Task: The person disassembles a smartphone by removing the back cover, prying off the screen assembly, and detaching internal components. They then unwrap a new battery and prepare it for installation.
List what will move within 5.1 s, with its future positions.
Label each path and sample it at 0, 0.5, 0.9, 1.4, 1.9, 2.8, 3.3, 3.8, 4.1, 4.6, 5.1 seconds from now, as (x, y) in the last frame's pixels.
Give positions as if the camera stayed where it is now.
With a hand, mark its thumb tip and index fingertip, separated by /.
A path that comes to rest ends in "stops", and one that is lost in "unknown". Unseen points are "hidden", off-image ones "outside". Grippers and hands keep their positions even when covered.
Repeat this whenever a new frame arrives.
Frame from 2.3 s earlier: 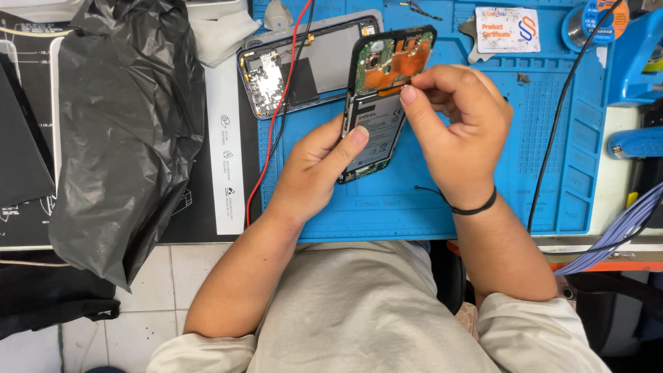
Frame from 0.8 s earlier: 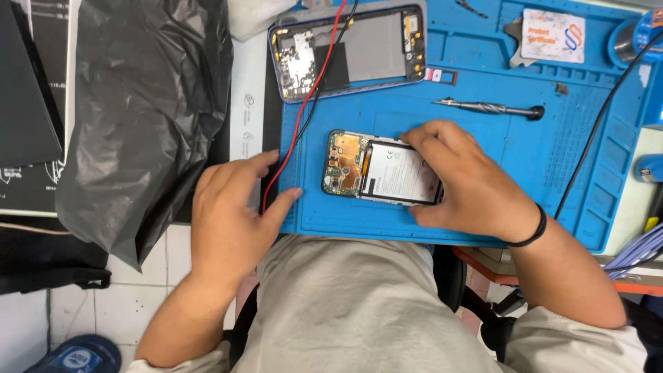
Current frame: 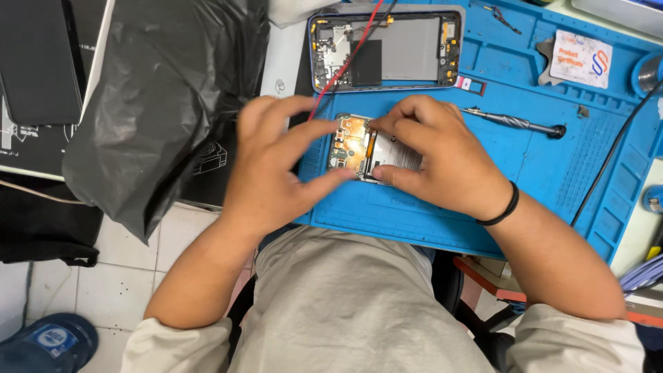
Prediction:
opened smartphone with exposed battery: (388, 153) (387, 147) (397, 156) (401, 159) (401, 160) (386, 154) (398, 144) (389, 155) (393, 154) (387, 160) (393, 160)
left hand: (340, 174)/(329, 127) (373, 201)/(373, 156) (372, 200)/(376, 166) (370, 187)/(371, 162) (370, 186)/(370, 163) (368, 187)/(369, 166) (366, 185)/(370, 144) (372, 189)/(358, 166) (376, 190)/(370, 164) (378, 188)/(376, 150) (380, 191)/(380, 153)
right hand: (381, 178)/(374, 130) (392, 180)/(377, 156) (384, 137)/(373, 129) (377, 134)/(367, 134) (380, 129)/(370, 130) (394, 178)/(378, 144) (374, 186)/(373, 178) (400, 155)/(373, 140) (389, 169)/(380, 141) (377, 138)/(385, 136) (386, 136)/(386, 124)

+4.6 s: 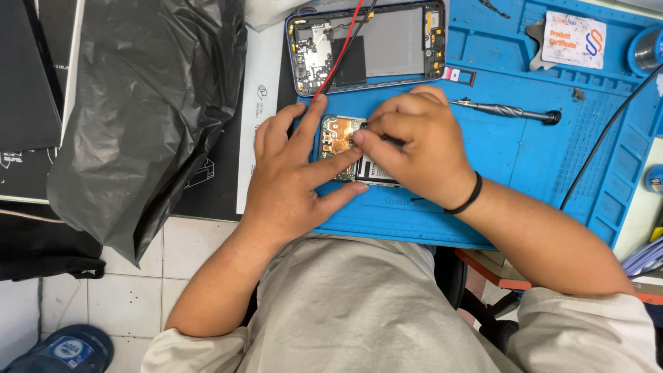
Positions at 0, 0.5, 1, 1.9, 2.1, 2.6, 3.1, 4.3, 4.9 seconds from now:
black plastic bag: (145, 116) (145, 116) (145, 116) (145, 116) (145, 116) (145, 116) (145, 116) (58, 71) (510, 103)
left hand: (364, 190)/(359, 152) (365, 193)/(362, 155) (363, 187)/(347, 158) (363, 195)/(362, 156) (362, 194)/(359, 156) (362, 193)/(359, 154) (363, 195)/(358, 157) (153, 157)/outside (380, 156)/outside
right hand: (359, 139)/(367, 136) (368, 135)/(367, 123) (371, 153)/(364, 143) (360, 127)/(359, 118) (356, 129)/(359, 118) (356, 126)/(359, 117) (363, 119)/(364, 115) (114, 50)/outside (562, 89)/(529, 19)

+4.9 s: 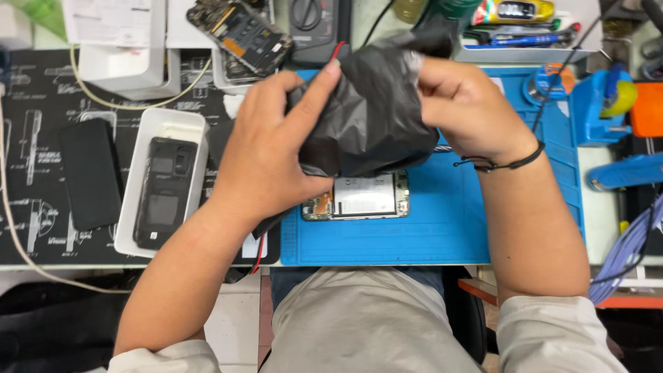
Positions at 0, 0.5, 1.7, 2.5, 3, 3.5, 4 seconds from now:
black plastic bag: (365, 114) (398, 127) (363, 137) (392, 124) (385, 133) (372, 128) (394, 164)
clear bubble wrap: (413, 64) (483, 80) (438, 83) (488, 38) (493, 50) (494, 56) (439, 84)
black battery box: hidden hidden hidden hidden (460, 49) (454, 55) (419, 97)
left hand: (326, 171)/(338, 67) (334, 182)/(348, 91) (325, 123)/(328, 105) (333, 130)/(345, 108) (299, 117)/(301, 104) (265, 110)/(265, 112) (361, 168)/(342, 157)
right hand: (412, 106)/(377, 76) (490, 96)/(472, 65) (423, 120)/(408, 89) (487, 90)/(473, 57) (514, 93)/(524, 70) (523, 91)/(531, 83) (455, 106)/(462, 77)

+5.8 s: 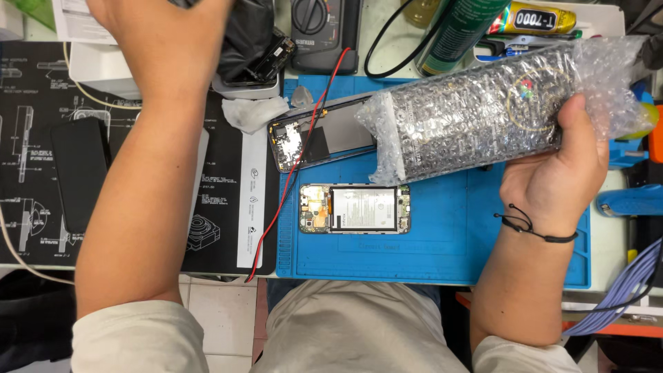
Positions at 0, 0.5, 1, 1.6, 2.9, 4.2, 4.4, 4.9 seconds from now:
clear bubble wrap: (497, 112) (498, 112) (500, 123) (435, 146) (463, 119) (427, 131) (449, 132) (493, 141)
black battery box: (482, 116) (483, 116) (482, 126) (419, 153) (441, 137) (421, 145) (441, 151) (479, 155)
right hand: (585, 104)/(574, 75) (581, 103)/(571, 75) (578, 113)/(572, 83) (515, 112)/(475, 87) (474, 146)/(457, 113) (448, 153)/(457, 106) (483, 146)/(451, 110) (562, 141)/(482, 103)

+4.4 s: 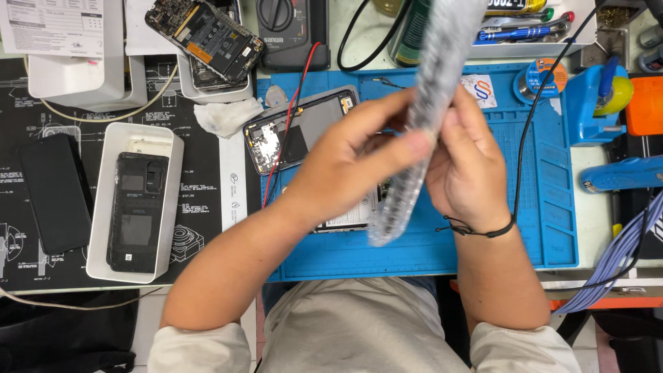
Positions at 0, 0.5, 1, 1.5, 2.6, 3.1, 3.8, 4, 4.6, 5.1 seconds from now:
clear bubble wrap: (430, 109) (475, 115) (458, 111) (487, 107) (479, 107) (490, 119) (331, 101) (322, 111) (366, 124) (363, 126)
black battery box: (423, 130) (462, 131) (453, 116) (482, 109) (475, 111) (491, 115) (333, 105) (325, 115) (364, 129) (364, 136)
left hand: (421, 148)/(420, 99) (449, 169)/(427, 95) (421, 168)/(396, 92) (416, 207)/(398, 169) (411, 203)/(403, 202) (388, 186)/(375, 173) (348, 104)/(357, 71) (325, 114)/(364, 103) (372, 174)/(366, 112) (348, 145)/(352, 132)
right hand: (465, 121)/(431, 86) (546, 110)/(462, 77) (509, 96)/(459, 76) (553, 107)/(507, 77) (544, 104)/(501, 80) (559, 91)/(503, 73) (383, 234)/(381, 140) (366, 202)/(370, 146) (379, 150)/(388, 125) (370, 153)/(403, 115)

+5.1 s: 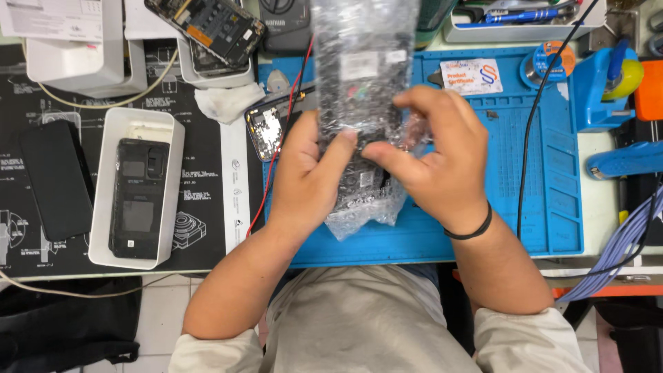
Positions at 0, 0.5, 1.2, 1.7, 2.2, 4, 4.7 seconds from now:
clear bubble wrap: (365, 114) (367, 116) (365, 125) (348, 116) (362, 143) outside hidden
black battery box: (365, 124) (362, 132) (360, 141) (343, 127) (370, 148) (438, 66) (370, 166)
left hand: (349, 134)/(353, 120) (361, 162)/(355, 156) (363, 159)/(356, 137) (334, 142)/(331, 107) (320, 152)/(344, 141) outside (372, 208)/(382, 92)
right hand: (371, 142)/(406, 101) (371, 134)/(375, 124) (449, 77)/(451, 87) (435, 125)/(438, 118) (403, 133)/(401, 98) (510, 68)/(519, 48) (401, 167)/(391, 127)

